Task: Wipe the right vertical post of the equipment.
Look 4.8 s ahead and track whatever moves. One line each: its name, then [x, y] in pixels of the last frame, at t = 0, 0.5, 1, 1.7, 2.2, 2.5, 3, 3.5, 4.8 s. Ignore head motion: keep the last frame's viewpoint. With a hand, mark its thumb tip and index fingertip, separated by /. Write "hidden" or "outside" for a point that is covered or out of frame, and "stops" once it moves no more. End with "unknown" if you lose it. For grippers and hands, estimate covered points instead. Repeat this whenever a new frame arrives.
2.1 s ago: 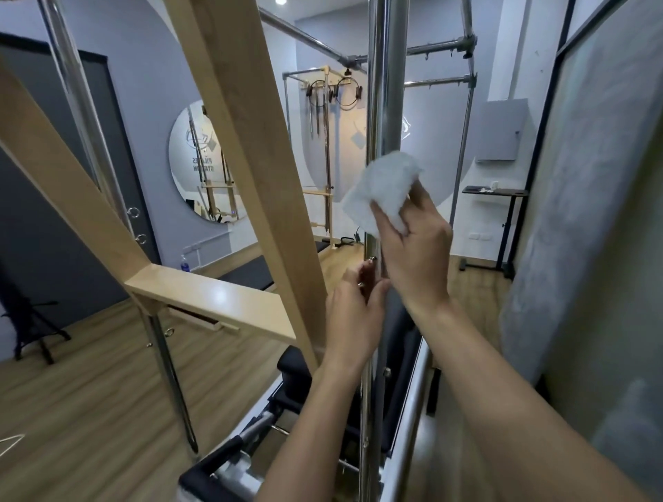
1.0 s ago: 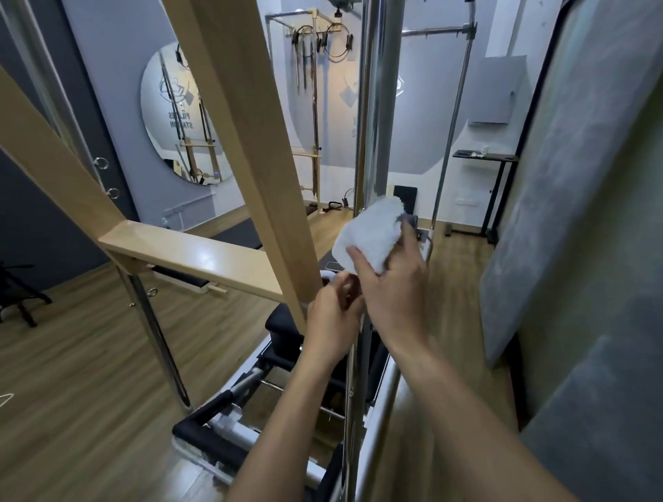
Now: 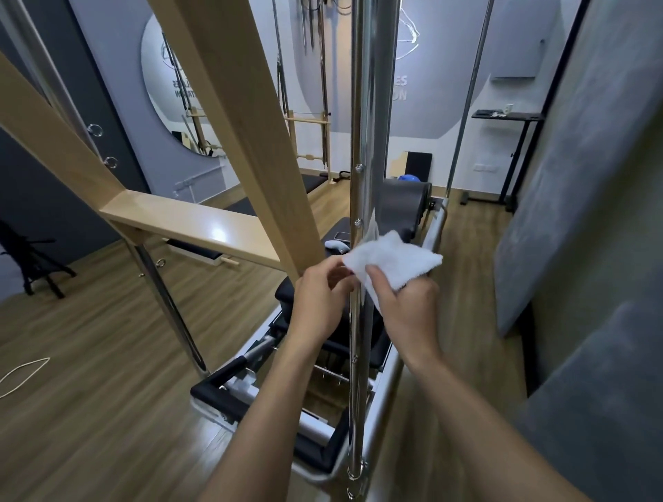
white cleaning cloth: [390, 263] [372, 234] [373, 258] [363, 270] [384, 271] [376, 263] [369, 292] [384, 327] [367, 234]
left hand: [351, 276]/[359, 260] [347, 296]/[358, 264] [349, 305]/[342, 293] [350, 303]/[343, 291] [351, 307]/[346, 292] [350, 300]/[349, 292] [372, 279]/[363, 289] [381, 266]/[364, 231] [346, 252]/[350, 246]
right hand: [374, 266]/[381, 259] [370, 253]/[375, 233] [363, 259]/[366, 252] [371, 250]/[368, 233] [393, 236]/[392, 226] [388, 220]/[386, 218] [390, 225]/[396, 227] [372, 300]/[387, 269] [365, 242]/[385, 223]

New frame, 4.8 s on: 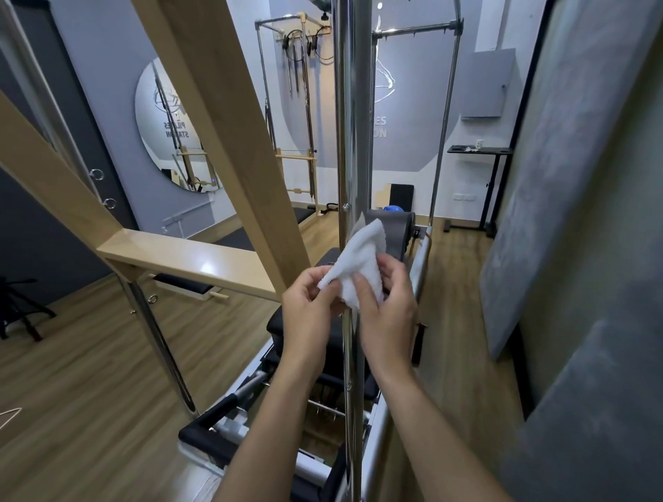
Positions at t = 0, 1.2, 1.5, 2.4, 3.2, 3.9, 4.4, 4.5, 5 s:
white cleaning cloth: [356, 265] [347, 242] [357, 296] [356, 327] [352, 330] [346, 355] [354, 401] [350, 396] [350, 421]
left hand: [337, 282]/[341, 276] [350, 339]/[350, 332] [351, 344]/[349, 335] [347, 358]/[352, 354] [349, 359]/[352, 355] [348, 377]/[355, 383] [350, 411]/[362, 416] [351, 413]/[362, 415] [344, 437]/[347, 422]
right hand: [355, 272]/[371, 255] [364, 248]/[366, 228] [371, 287]/[371, 276] [358, 323]/[369, 304] [358, 330]/[368, 310] [352, 357]/[365, 343] [361, 398]/[365, 387] [357, 398]/[362, 382] [357, 421]/[363, 412]

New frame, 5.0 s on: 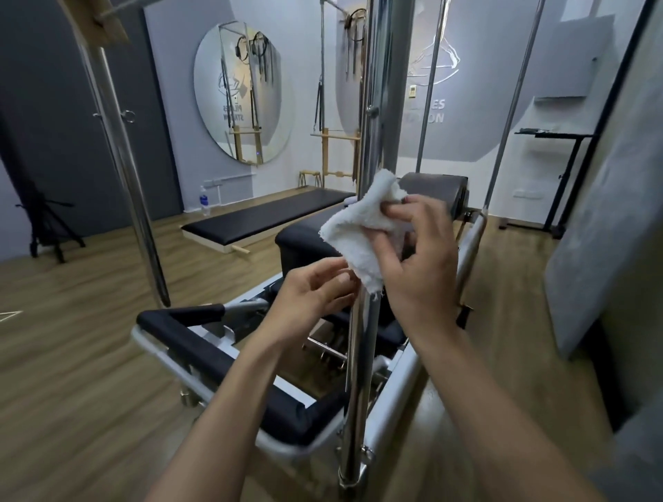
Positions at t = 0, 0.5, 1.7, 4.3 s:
white cleaning cloth: [363, 228] [359, 303] [355, 437] [360, 490]
left hand: [347, 280]/[357, 264] [330, 322]/[352, 317] [364, 330]/[360, 297] [350, 484]/[342, 436]
right hand: [376, 227]/[389, 213] [372, 306]/[385, 285] [362, 438]/[368, 416] [359, 491]/[355, 494]

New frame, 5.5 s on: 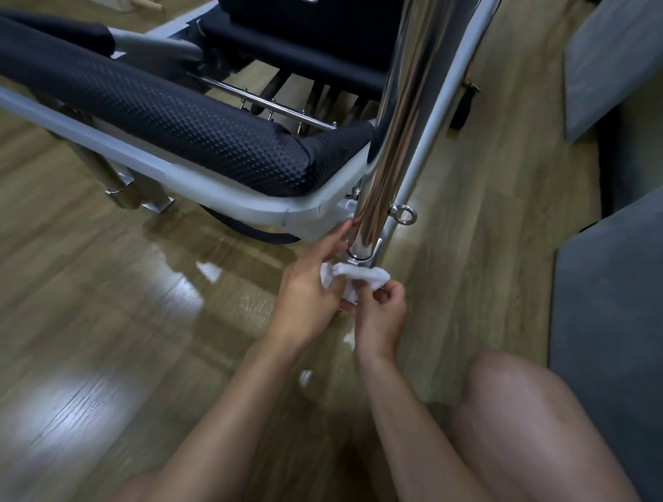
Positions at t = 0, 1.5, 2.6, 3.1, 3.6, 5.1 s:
white cleaning cloth: [353, 276] [338, 272] [350, 257] [351, 269] [348, 277] [349, 296]
left hand: [340, 272]/[348, 221] [328, 266]/[327, 271] [343, 263]/[351, 236] [343, 268]/[354, 265] [339, 274]/[355, 276] [343, 308]/[342, 286]
right hand: [361, 279]/[369, 278] [342, 281]/[358, 274] [357, 291]/[358, 282] [356, 290]/[350, 281] [349, 290]/[356, 287] [353, 307]/[350, 301]

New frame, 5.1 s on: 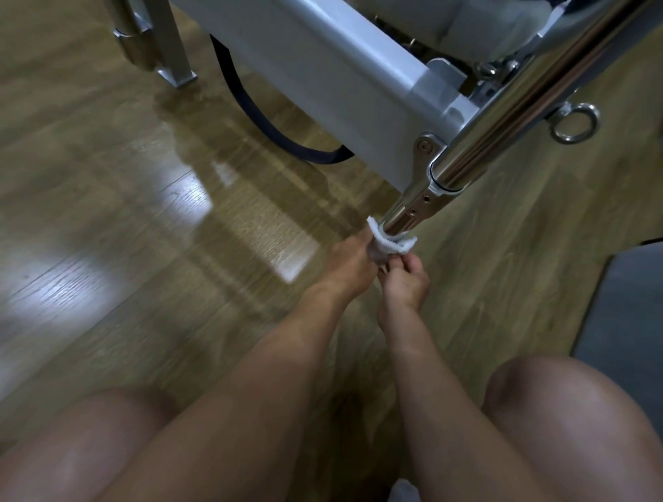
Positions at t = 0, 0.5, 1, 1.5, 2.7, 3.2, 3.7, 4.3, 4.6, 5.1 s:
white cleaning cloth: [388, 241] [387, 242] [386, 242] [371, 249] [378, 238] [376, 241] [377, 251] [370, 249] [340, 222] [172, 181]
left hand: [380, 252]/[384, 227] [370, 258]/[380, 236] [384, 257]/[384, 241] [371, 260]/[372, 237] [371, 225]/[381, 229] [368, 234]/[379, 236] [369, 259]/[375, 266] [368, 249]/[363, 258] [337, 214]/[328, 224] [156, 130]/[137, 117]
right hand: [388, 255]/[388, 246] [389, 257]/[393, 246] [385, 254]/[391, 244] [384, 263]/[378, 256] [369, 260]/[366, 257] [372, 266]/[370, 258] [387, 264]/[385, 254] [362, 258]/[361, 264] [335, 226]/[333, 237] [177, 124]/[205, 106]

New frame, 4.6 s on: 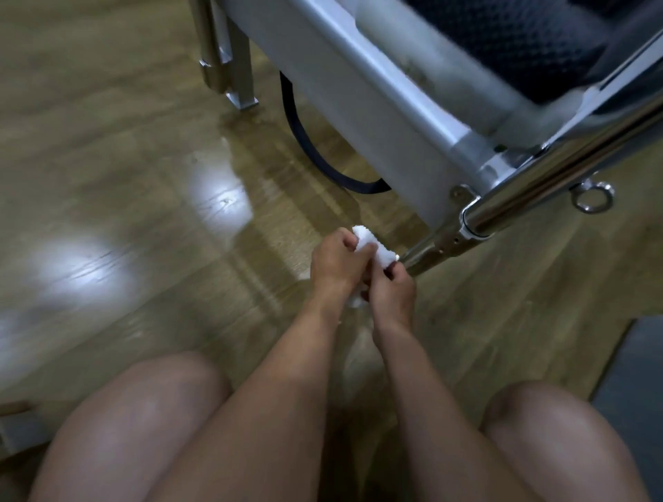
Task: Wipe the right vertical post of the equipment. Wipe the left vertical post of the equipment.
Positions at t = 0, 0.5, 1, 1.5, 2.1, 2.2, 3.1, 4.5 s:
white cleaning cloth: [373, 248] [251, 197] hidden hidden hidden hidden hidden hidden
left hand: [371, 241]/[362, 249] [250, 157]/[231, 144] unknown
right hand: [368, 251]/[364, 260] [266, 155]/[287, 142] unknown

